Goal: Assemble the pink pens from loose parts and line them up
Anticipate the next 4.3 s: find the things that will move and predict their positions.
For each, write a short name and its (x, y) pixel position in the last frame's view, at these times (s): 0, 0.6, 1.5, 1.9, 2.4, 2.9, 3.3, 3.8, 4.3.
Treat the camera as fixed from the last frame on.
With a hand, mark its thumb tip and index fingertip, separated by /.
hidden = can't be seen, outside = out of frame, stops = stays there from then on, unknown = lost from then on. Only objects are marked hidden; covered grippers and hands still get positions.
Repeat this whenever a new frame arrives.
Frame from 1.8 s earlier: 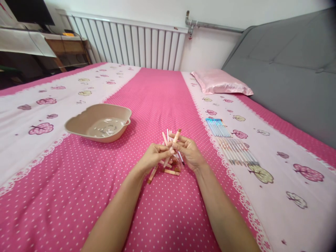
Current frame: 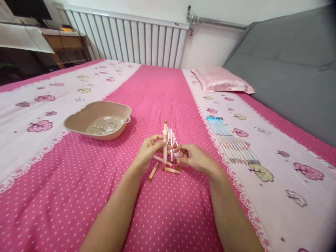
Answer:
pink pen with orange-brown top: (165, 143) (167, 144) (169, 147) (173, 152) stops
small translucent brown pen cap: hidden (176, 160) (179, 134) (180, 133) (185, 137) (185, 137) (183, 136) (182, 133) (181, 133)
left hand: (169, 141)/(167, 141) (170, 143)/(169, 143) (173, 145)/(172, 145) (177, 152)/(175, 151) (180, 157)/(179, 157) (180, 157)/(178, 157) (179, 156)/(178, 155) stops
right hand: (177, 161)/(173, 154) (179, 164)/(175, 165) (180, 136)/(179, 134) (188, 130)/(189, 132) (188, 130)/(189, 132) (186, 130)/(190, 132) (184, 131)/(187, 133) (187, 130)/(184, 132) (184, 132)/(183, 131)

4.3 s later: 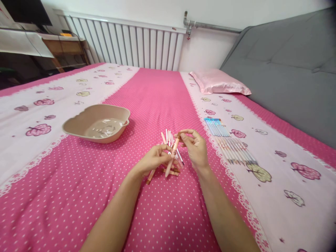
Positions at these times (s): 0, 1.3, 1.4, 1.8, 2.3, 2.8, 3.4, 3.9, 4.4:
pink pen with orange-brown top: (172, 156) (158, 138) (158, 138) (160, 138) (157, 145) (157, 146) (161, 139) stops
small translucent brown pen cap: (179, 135) (153, 120) (153, 120) (157, 120) (153, 125) (153, 127) (159, 120) (160, 118) (161, 118)
left hand: (177, 157)/(175, 155) (163, 139)/(160, 139) (163, 139)/(160, 139) (165, 140)/(162, 140) (160, 136)/(160, 135) (158, 135)/(159, 136) (165, 141)/(165, 140) (167, 144)/(168, 142) (167, 145)/(166, 144)
right hand: (182, 134)/(181, 133) (165, 151)/(166, 146) (164, 152)/(164, 147) (161, 156)/(164, 148) (157, 163)/(160, 156) (158, 165)/(159, 157) (159, 156)/(162, 149) (161, 153)/(163, 147) (160, 152)/(166, 150)

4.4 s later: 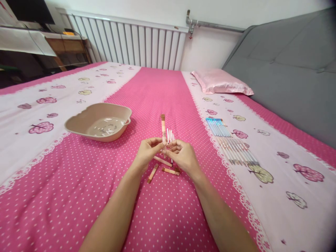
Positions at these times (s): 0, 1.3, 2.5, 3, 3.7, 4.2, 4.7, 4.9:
pink pen with orange-brown top: (164, 136) (156, 144) (226, 117) (232, 121) (227, 124) stops
small translucent brown pen cap: (163, 117) (144, 131) (225, 104) (231, 111) (224, 115) stops
left hand: (168, 144)/(168, 143) (144, 128)/(145, 127) (142, 125)/(146, 129) (145, 127)/(146, 130) (147, 131)/(146, 132) (148, 132)/(146, 132) (148, 130)/(146, 132) (147, 129)/(145, 129)
right hand: (162, 151)/(167, 149) (163, 154)/(163, 153) (230, 130)/(231, 130) (235, 129)/(238, 129) (232, 131)/(236, 130) (230, 131)/(233, 130) (237, 126)/(239, 128) (254, 139)/(260, 137)

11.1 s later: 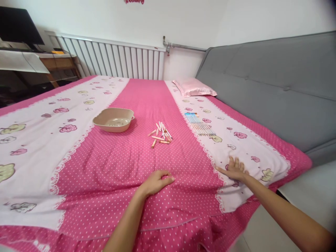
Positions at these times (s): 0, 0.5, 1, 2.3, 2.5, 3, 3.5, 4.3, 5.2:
pink pen tube with translucent tip: (152, 132) (152, 132) (152, 132) (152, 132) (152, 132) (154, 131) (155, 130) (155, 129) (156, 124)
left hand: (175, 178)/(171, 184) (184, 176)/(178, 179) (174, 164)/(166, 176) (149, 122)/(147, 128) (147, 123)/(145, 129) (154, 132)/(151, 136) (157, 134)/(155, 135) (155, 132)/(154, 136) (159, 135)/(161, 136)

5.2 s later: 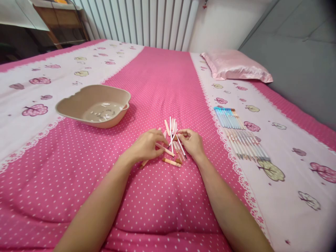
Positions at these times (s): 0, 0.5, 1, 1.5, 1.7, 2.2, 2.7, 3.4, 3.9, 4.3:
pale pink pen barrel: (164, 149) (166, 142) (159, 134) (164, 143) (165, 147) (166, 152) (166, 152) (166, 152) (166, 149) (165, 148)
white pen refill: (181, 146) (181, 146) (181, 147) (186, 129) (189, 126) (192, 122) (190, 124) (183, 126) (178, 127) (174, 130)
left hand: (164, 148)/(168, 148) (171, 142)/(171, 143) (165, 132)/(163, 132) (171, 141)/(170, 142) (173, 146)/(172, 147) (173, 153)/(174, 153) (173, 154)/(174, 154) (174, 151)/(175, 152) (174, 149)/(174, 149) (172, 146)/(173, 146)
right hand: (179, 135)/(177, 133) (180, 134)/(178, 132) (176, 145)/(177, 143) (185, 127)/(187, 119) (188, 123)/(200, 107) (194, 123)/(220, 102) (189, 125)/(210, 103) (180, 129)/(194, 107) (175, 132)/(182, 112) (174, 133)/(174, 121)

